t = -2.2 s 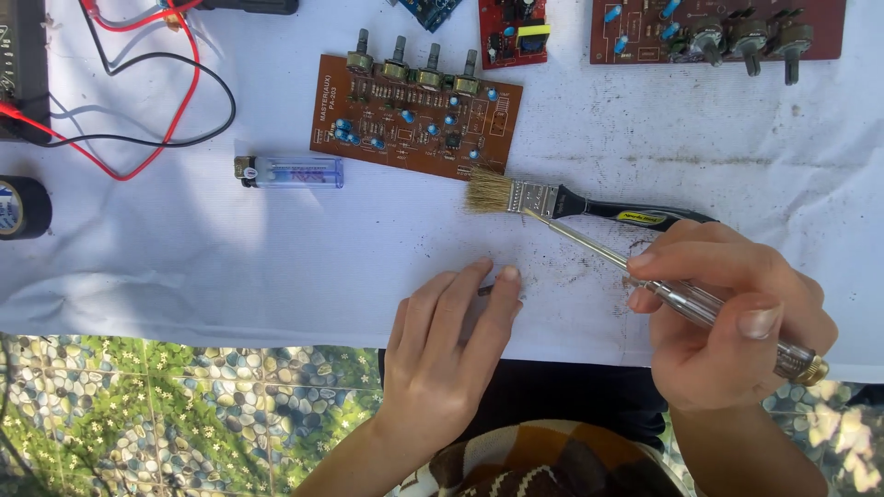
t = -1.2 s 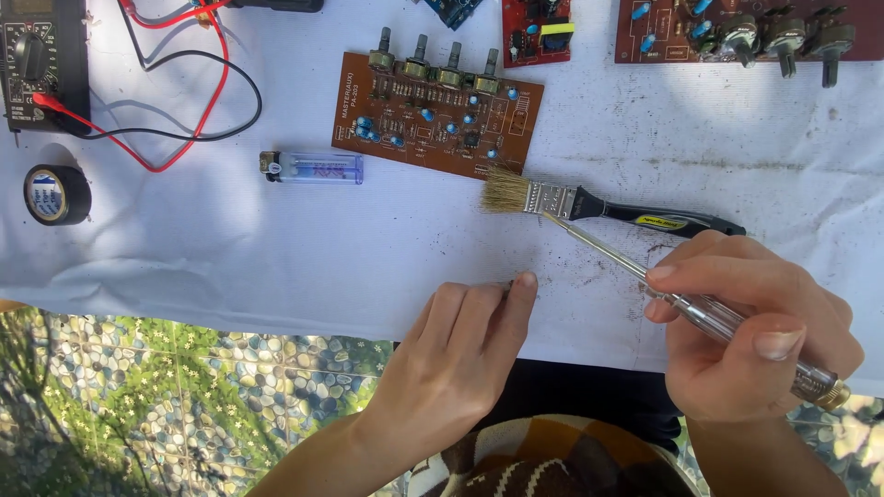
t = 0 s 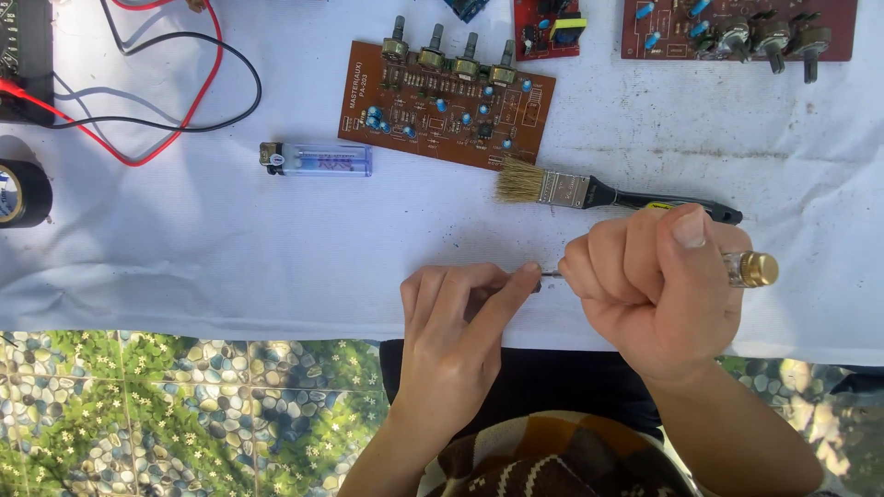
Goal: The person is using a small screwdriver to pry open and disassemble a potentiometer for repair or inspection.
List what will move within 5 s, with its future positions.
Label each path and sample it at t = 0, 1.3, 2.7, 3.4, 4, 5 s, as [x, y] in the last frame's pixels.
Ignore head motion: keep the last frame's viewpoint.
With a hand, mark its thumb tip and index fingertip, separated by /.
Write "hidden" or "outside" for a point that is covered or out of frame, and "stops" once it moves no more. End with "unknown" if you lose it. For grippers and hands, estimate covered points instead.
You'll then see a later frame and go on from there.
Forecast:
clear-handled tester screwdriver: [677, 271] [631, 266] [649, 274] [642, 273] [698, 294] [781, 319]
small potentiometer: [533, 282] [534, 293] [530, 285] [531, 286] [518, 281] [421, 345]
left hand: [514, 304]/[537, 271] [533, 303]/[535, 275] [532, 295]/[527, 275] [530, 296]/[528, 272] [523, 297]/[512, 271] [422, 365]/[397, 331]
right hand: [684, 213]/[665, 304] [603, 219]/[626, 296] [671, 216]/[658, 290] [653, 213]/[643, 285] [749, 239]/[706, 311] outside/[785, 277]

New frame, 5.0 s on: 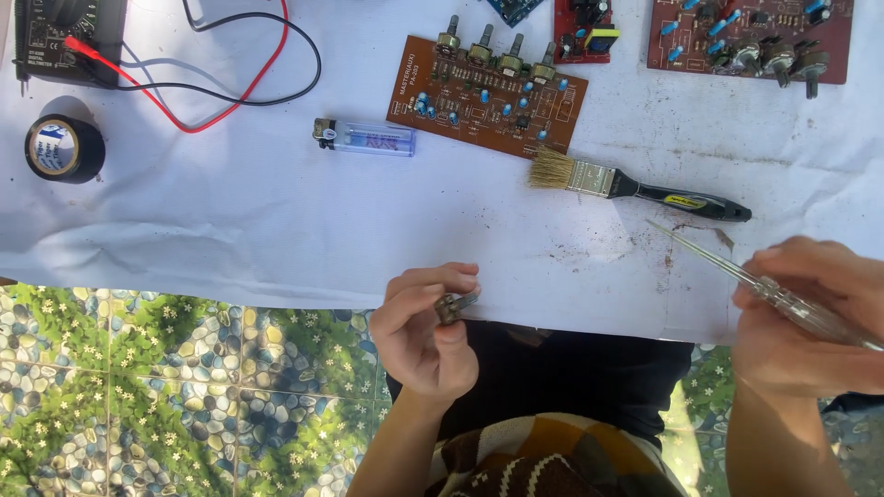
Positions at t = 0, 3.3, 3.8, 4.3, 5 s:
clear-handled tester screwdriver: [776, 294] hidden hidden [786, 319] [627, 320]
small potentiometer: [453, 305] hidden [373, 421] [550, 288] [550, 308]

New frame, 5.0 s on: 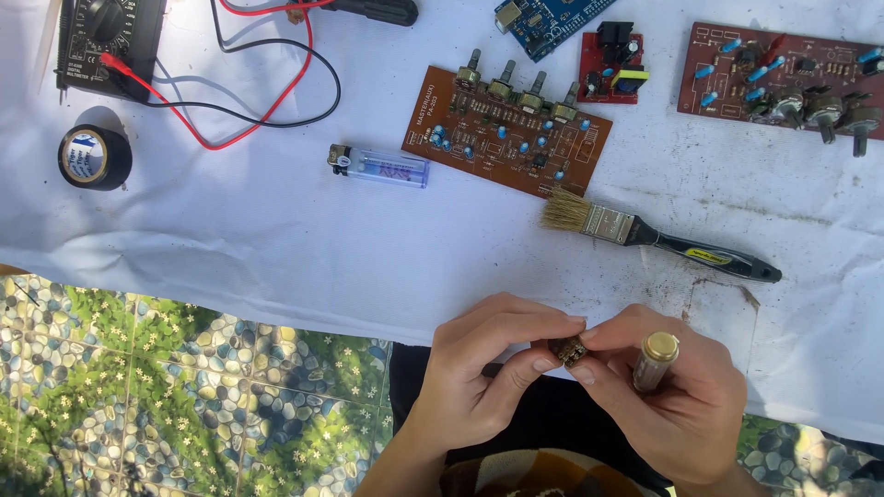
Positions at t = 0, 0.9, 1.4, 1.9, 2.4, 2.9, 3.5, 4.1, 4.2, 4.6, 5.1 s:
clear-handled tester screwdriver: [651, 370] [670, 371] [668, 377] [670, 363] [676, 354] [797, 381] [761, 359] [736, 371] [730, 355] [706, 323] [668, 300]
small potentiometer: [568, 349] [579, 361] [581, 364] [579, 354] [576, 357] [573, 341] [571, 347] [552, 343] [546, 342] [538, 346] [533, 351]
left hand: [561, 360]/[571, 328] [569, 374]/[583, 345] [569, 376]/[581, 347] [568, 370]/[581, 340] [571, 374]/[582, 343] [568, 355]/[580, 321] [569, 355]/[588, 338] [541, 336]/[569, 344] [533, 333]/[561, 342] [526, 336]/[553, 347] [519, 341]/[550, 352]
right hand: [585, 370]/[594, 344] [590, 383]/[608, 370] [596, 385]/[609, 375] [596, 370]/[614, 355] [600, 384]/[632, 361] outside/[847, 351] outside/[798, 327] [873, 449]/[756, 336] [871, 420]/[758, 325] [835, 364]/[731, 292] [803, 297]/[690, 281]

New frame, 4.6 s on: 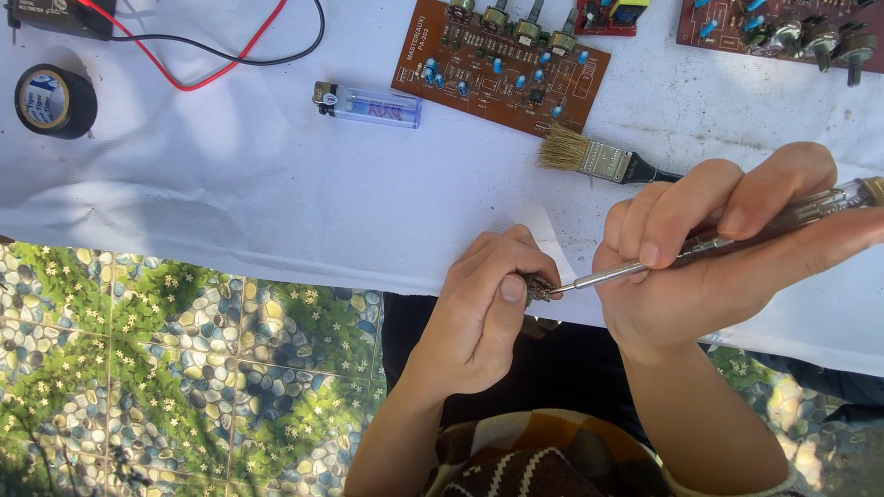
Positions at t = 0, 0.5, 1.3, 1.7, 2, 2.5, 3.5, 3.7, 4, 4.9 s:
clear-handled tester screwdriver: [718, 239] [677, 223] [686, 234] [657, 219] [742, 293] [687, 243] [731, 234] [862, 271] outside outside
small potentiometer: [537, 289] [532, 294] [531, 290] [531, 292] [532, 289] [530, 291] [531, 288] [559, 281] [600, 275] [640, 262]
left hand: [525, 277]/[552, 290] [519, 281]/[549, 296] [519, 280]/[547, 290] [516, 281]/[545, 288] [516, 279]/[542, 287] [515, 281]/[544, 290] [519, 281]/[551, 279] [559, 295]/[565, 265] [599, 286]/[604, 258] [642, 278]/[649, 245]
right hand: [865, 254]/[743, 212] [827, 195]/[697, 206] [854, 221]/[706, 217] [814, 177]/[683, 203] outside/[748, 259] [868, 248]/[713, 222] outside/[752, 218] outside outside outside/[879, 262]

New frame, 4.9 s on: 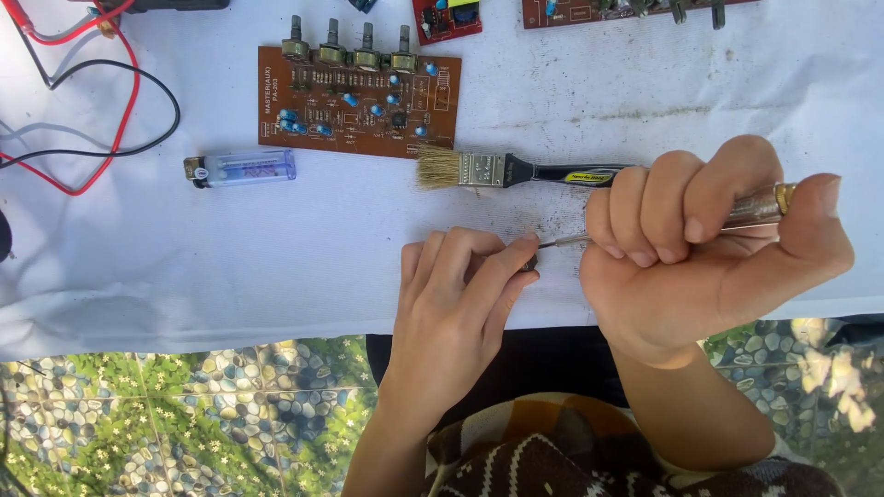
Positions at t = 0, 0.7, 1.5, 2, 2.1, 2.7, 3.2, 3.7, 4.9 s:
clear-handled tester screwdriver: [684, 220] [663, 233] [678, 266] [679, 263] [664, 260] [643, 276] [613, 295] [552, 307] [505, 314]
small potentiometer: [529, 260] [524, 259] [493, 267] [503, 249] [504, 250] [492, 259] [468, 267] [471, 270] [480, 273]
left hand: [536, 274]/[533, 241] [531, 271]/[530, 241] [506, 312]/[487, 276] [508, 264]/[501, 244] [509, 265]/[502, 245] [497, 265]/[491, 247] [471, 287]/[473, 273] [466, 290]/[471, 274] [461, 295]/[481, 276]
right hand: [821, 185]/[699, 235] [824, 207]/[691, 246] [821, 294]/[715, 275] [829, 306]/[724, 277] [807, 295]/[699, 269] [787, 315]/[687, 286] [771, 344]/[647, 313] [640, 310]/[574, 339] [543, 333]/[572, 337]

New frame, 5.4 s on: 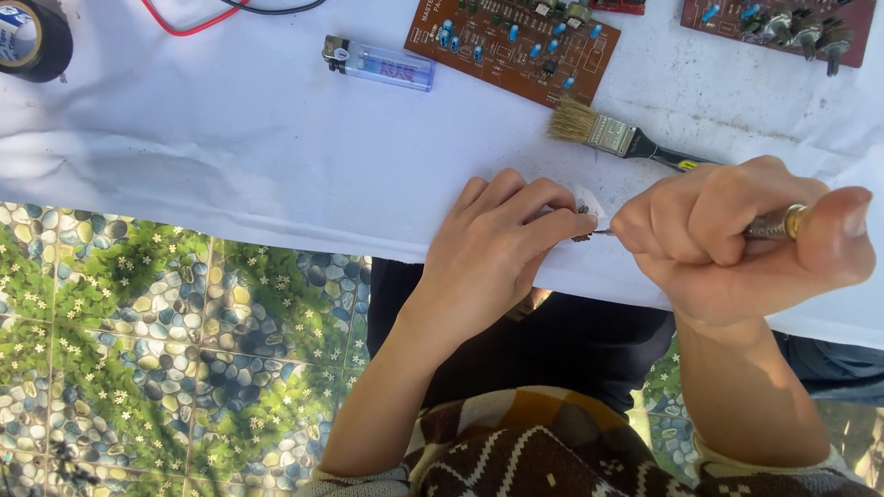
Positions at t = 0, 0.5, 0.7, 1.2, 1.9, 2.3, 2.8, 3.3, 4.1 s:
clear-handled tester screwdriver: [711, 226] [665, 244] [666, 236] [679, 246] [675, 242] [702, 251] [764, 302] [778, 324] [803, 346]
small potentiometer: [583, 225] [580, 227] [582, 225] [585, 227] [580, 227] [584, 254] [594, 277] [597, 288] [586, 264]
left hand: [555, 239]/[586, 223] [549, 240]/[584, 226] [553, 238]/[583, 228] [553, 239]/[585, 230] [553, 233]/[575, 227] [560, 256]/[577, 254] [576, 281]/[592, 278] [578, 285]/[593, 283] [569, 261]/[587, 257]
right hand: [862, 201]/[752, 265] [778, 227]/[693, 284] [804, 221]/[712, 283] [804, 227]/[716, 284] [794, 222]/[695, 268] [795, 218]/[710, 266] outside/[764, 313] outside/[782, 329] outside/[815, 375]

